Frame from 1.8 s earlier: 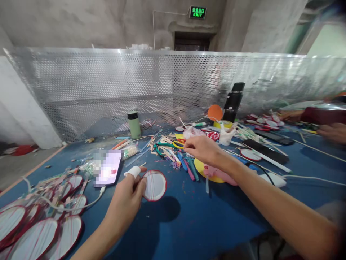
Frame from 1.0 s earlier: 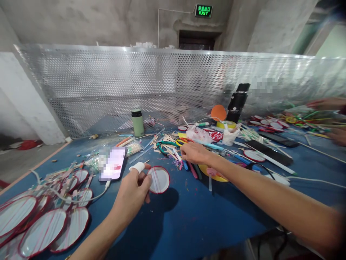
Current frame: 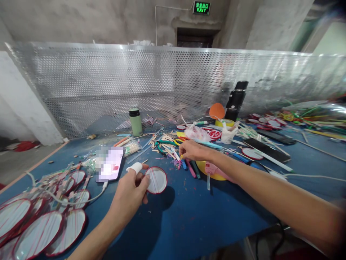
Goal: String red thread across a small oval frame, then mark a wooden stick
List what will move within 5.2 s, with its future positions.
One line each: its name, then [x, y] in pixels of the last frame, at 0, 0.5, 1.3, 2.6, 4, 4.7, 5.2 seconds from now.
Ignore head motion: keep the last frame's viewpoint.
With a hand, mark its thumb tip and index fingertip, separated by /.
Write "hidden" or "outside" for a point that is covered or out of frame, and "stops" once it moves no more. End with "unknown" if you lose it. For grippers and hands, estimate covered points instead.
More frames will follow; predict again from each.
round red-rimmed lid frame: [156, 181] [156, 180] [154, 175] [155, 177] [161, 181] [163, 185] [162, 187]
thin yellow elastic band: [182, 157] hidden hidden [162, 184] [169, 168] hidden hidden
left hand: [150, 174]/[150, 170] [149, 174]/[150, 171] [153, 168]/[152, 171] [158, 172]/[154, 182] [157, 173]/[154, 171] [158, 178]/[157, 175] [158, 179]/[157, 188]
right hand: [185, 157]/[182, 158] [185, 152]/[182, 155] [170, 175]/[166, 177] [165, 188]/[161, 191] [164, 175]/[161, 162] [161, 183]/[157, 176] [159, 187]/[155, 177]

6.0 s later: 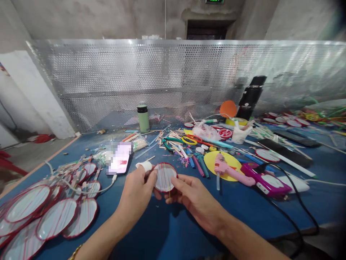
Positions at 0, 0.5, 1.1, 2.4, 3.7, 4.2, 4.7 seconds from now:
round red-rimmed lid frame: [165, 178] [165, 178] [168, 182] [168, 184] [160, 170] [166, 181] [166, 180]
right hand: [170, 177]/[163, 188] [172, 174]/[166, 187] [172, 173]/[169, 182] [177, 171]/[174, 181] [178, 178]/[166, 175] [198, 150]/[196, 155] [191, 158]/[190, 161]

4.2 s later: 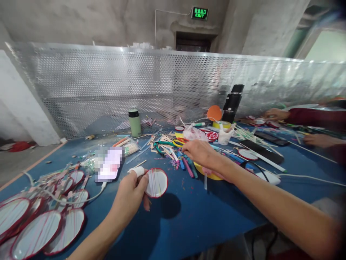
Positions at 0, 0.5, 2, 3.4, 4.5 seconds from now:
round red-rimmed lid frame: [156, 183] [156, 182] [145, 177] [146, 191] hidden
right hand: [187, 152]/[185, 156] [181, 160]/[180, 163] [162, 182]/[165, 184] [165, 178]/[167, 182] [178, 178]/[176, 180]

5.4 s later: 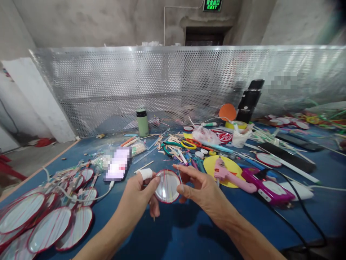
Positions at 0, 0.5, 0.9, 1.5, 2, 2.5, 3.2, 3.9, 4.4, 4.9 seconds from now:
round red-rimmed lid frame: [168, 186] [171, 191] [170, 190] [164, 182] [163, 182] [164, 183] [167, 187] [167, 188] [167, 187] [174, 198]
left hand: [166, 175]/[162, 184] [167, 180]/[164, 189] [169, 180]/[166, 188] [162, 175]/[160, 183] [160, 175]/[158, 180] [159, 176]/[158, 181] [161, 179]/[160, 184] [162, 180]/[161, 185] [163, 179]/[161, 187] [169, 185]/[168, 193]
right hand: [175, 186]/[171, 166] [172, 190]/[168, 170] [172, 189]/[163, 177] [178, 175]/[168, 182] [179, 188]/[179, 184] [180, 189]/[179, 186] [182, 191]/[178, 186] [182, 191]/[177, 184] [183, 190]/[178, 185] [184, 187]/[181, 195]

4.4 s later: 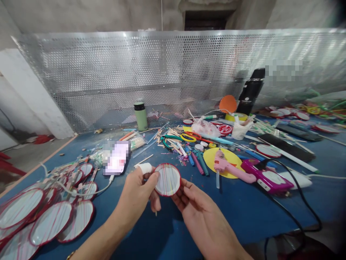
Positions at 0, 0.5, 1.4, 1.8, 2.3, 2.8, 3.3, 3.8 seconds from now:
round red-rimmed lid frame: [168, 180] [175, 190] [193, 167] [176, 178] [170, 187] [184, 188] [184, 192] [181, 187]
left hand: [163, 172]/[161, 180] [170, 177]/[168, 185] [174, 175]/[173, 176] [171, 178]/[170, 187] [165, 175]/[163, 187] [160, 185]/[171, 183] [161, 189]/[171, 185] [172, 186]/[172, 194]
right hand: [184, 182]/[178, 177] [185, 179]/[182, 187] [188, 173]/[183, 174] [166, 185]/[155, 187] [189, 183]/[189, 190] [199, 184]/[192, 181] [201, 188]/[195, 183] [196, 187]/[191, 185]

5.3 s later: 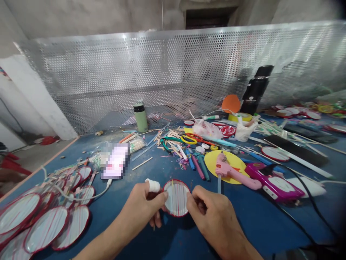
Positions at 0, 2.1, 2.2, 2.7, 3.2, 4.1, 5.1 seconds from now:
round red-rimmed lid frame: [176, 198] [164, 189] [163, 185] [160, 189] [162, 189] [152, 177] [149, 176]
left hand: [173, 193]/[164, 205] [152, 182]/[145, 191] [151, 182]/[144, 192] [150, 184]/[143, 195] [150, 185]/[143, 197] [140, 173]/[138, 181] [138, 172]/[135, 178]

